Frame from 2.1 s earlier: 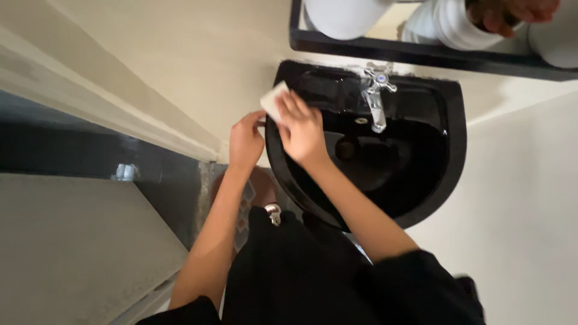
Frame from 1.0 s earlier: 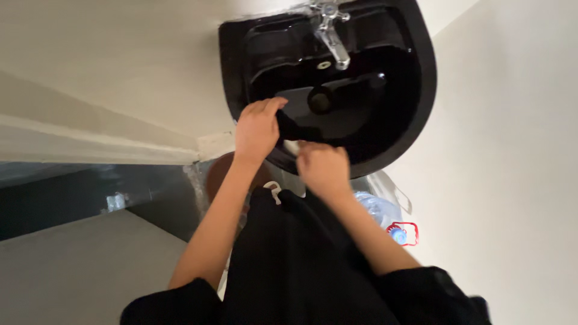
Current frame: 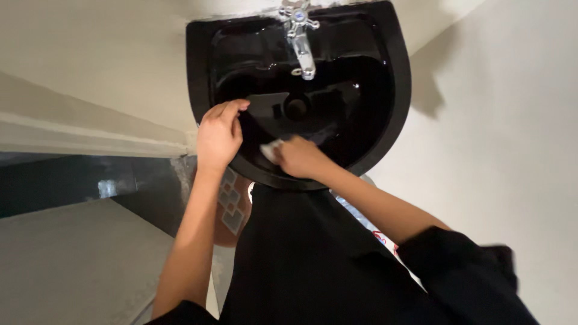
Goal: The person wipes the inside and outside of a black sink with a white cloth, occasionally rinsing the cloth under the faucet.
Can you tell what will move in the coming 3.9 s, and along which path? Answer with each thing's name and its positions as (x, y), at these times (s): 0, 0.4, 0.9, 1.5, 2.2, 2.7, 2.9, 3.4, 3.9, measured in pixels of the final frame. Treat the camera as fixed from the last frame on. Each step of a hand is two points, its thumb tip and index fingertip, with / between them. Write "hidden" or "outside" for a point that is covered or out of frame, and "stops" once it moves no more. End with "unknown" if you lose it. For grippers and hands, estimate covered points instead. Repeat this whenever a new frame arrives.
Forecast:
white sponge cloth: (272, 151) (276, 132) (309, 105) (235, 53) (274, 57) (331, 64) (287, 75) (320, 76) (283, 81)
left hand: (233, 118)/(245, 103) (233, 116)/(243, 102) (221, 124)/(231, 87) (215, 117)/(194, 73) (212, 117)/(202, 74) stops
right hand: (279, 157)/(277, 157) (285, 142)/(283, 138) (312, 116)/(315, 105) (234, 79)/(232, 53) (272, 74)/(274, 46) (324, 87)/(313, 72) (291, 87)/(276, 77) (322, 89)/(301, 76) (298, 95)/(276, 85)

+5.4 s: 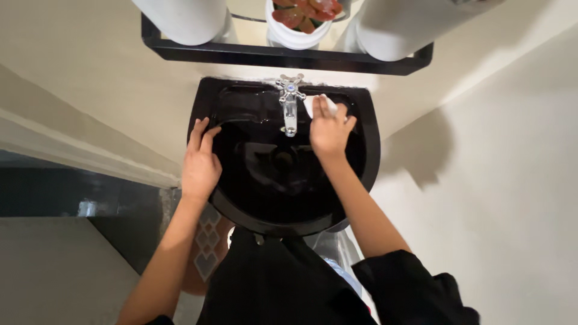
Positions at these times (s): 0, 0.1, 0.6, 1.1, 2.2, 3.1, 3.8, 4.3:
white sponge cloth: (321, 106) (322, 105) (326, 112) (363, 113) (287, 179) (315, 182) (265, 198) (328, 165)
left hand: (208, 153)/(217, 127) (210, 150)/(222, 128) (272, 154)/(285, 135) (271, 155)/(283, 140) (210, 149)/(214, 123) (208, 147)/(221, 135) (233, 144)/(239, 145) (242, 155)/(245, 154)
right hand: (318, 119)/(318, 100) (320, 123)/(319, 104) (325, 123)/(324, 105) (361, 127)/(363, 105) (277, 190)/(281, 192) (320, 190)/(316, 183) (281, 202)/(279, 204) (331, 171)/(329, 164)

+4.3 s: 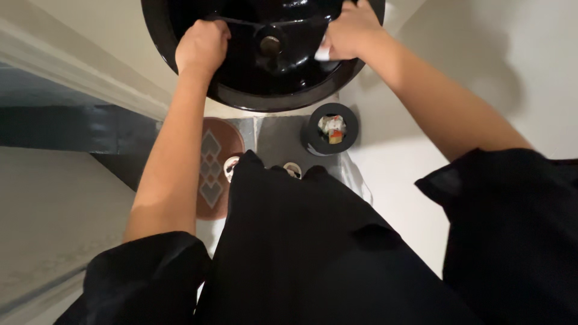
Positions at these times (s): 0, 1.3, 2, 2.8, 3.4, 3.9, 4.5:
white sponge cloth: (324, 51) (345, 30) outside (229, 61) (165, 2) outside outside
left hand: (223, 34)/(226, 36) (231, 35)/(235, 36) (230, 30)/(233, 30) (174, 22)/outside (167, 44)/(149, 26) (167, 43)/(129, 16) (166, 42)/(128, 16)
right hand: (328, 56)/(326, 51) (347, 39)/(341, 29) (347, 14)/outside (236, 71)/(242, 74) (173, 21)/outside outside outside

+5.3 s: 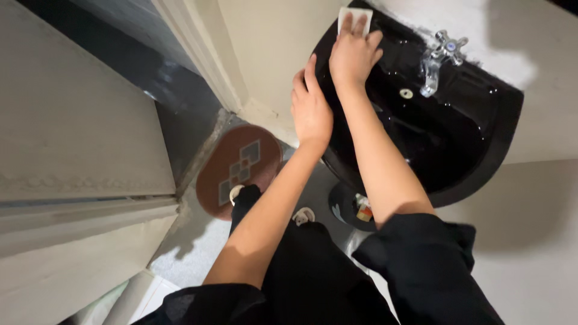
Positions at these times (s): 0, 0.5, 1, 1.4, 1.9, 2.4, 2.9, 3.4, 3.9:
white sponge cloth: (355, 23) (329, 122) (427, 182) (408, 173) (467, 134) (501, 150) (461, 195) (416, 196) (374, 198)
left hand: (316, 97)/(308, 55) (323, 92)/(311, 65) (328, 101)/(326, 98) (321, 111)/(321, 99) (322, 105)/(319, 94) (325, 106)/(322, 93) (324, 104)/(322, 90) (319, 101)/(320, 84) (326, 99)/(327, 78)
right hand: (340, 37)/(350, 12) (332, 130)/(330, 129) (433, 198)/(428, 183) (390, 179)/(393, 173) (457, 146)/(464, 134) (485, 161)/(500, 145) (443, 208)/(452, 192) (365, 189)/(366, 188) (388, 200)/(379, 198)

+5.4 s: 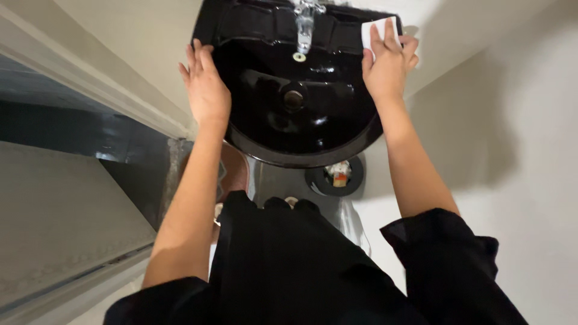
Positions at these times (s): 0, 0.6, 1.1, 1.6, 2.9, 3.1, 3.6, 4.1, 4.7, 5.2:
white sponge cloth: (379, 34) (356, 39) (350, 27) (256, 31) (356, 107) (366, 91) (266, 133) (256, 75) (251, 84) (253, 90)
left hand: (212, 78)/(210, 49) (208, 78)/(203, 46) (206, 76)/(200, 47) (201, 77)/(192, 40) (208, 79)/(210, 48) (208, 78)/(210, 49) (208, 77)/(210, 48) (205, 75)/(206, 50) stops
right hand: (368, 57)/(371, 31) (345, 58)/(350, 35) (337, 48)/(343, 27) (253, 55)/(252, 27) (360, 114)/(356, 108) (359, 113)/(362, 108) (275, 133)/(271, 135) (259, 85)/(251, 69) (253, 92)/(242, 79) (260, 95)/(255, 93)

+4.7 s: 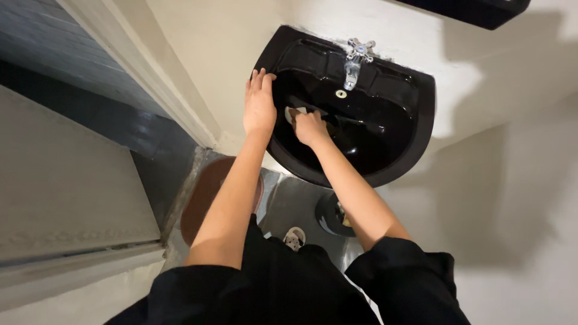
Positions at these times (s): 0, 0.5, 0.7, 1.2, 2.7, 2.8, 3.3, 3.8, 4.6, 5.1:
white sponge cloth: (295, 115) (296, 120) (307, 150) (356, 136) (319, 139) (317, 142) (314, 140) (319, 137) (319, 147) (328, 137)
left hand: (265, 95)/(272, 77) (262, 95)/(271, 77) (262, 96)/(271, 77) (301, 85)/(315, 76) (340, 96)/(329, 84) (343, 69)/(338, 43) (364, 61)/(374, 50) (365, 62)/(377, 49) (337, 117)/(340, 131) (335, 115)/(343, 125)
right hand: (295, 122)/(289, 108) (301, 125)/(296, 123) (303, 143)/(304, 147) (376, 127)/(355, 117) (334, 114)/(318, 112) (333, 117)/(317, 115) (321, 122)/(315, 122) (331, 125)/(318, 120) (346, 123)/(323, 128) (363, 37)/(366, 15)

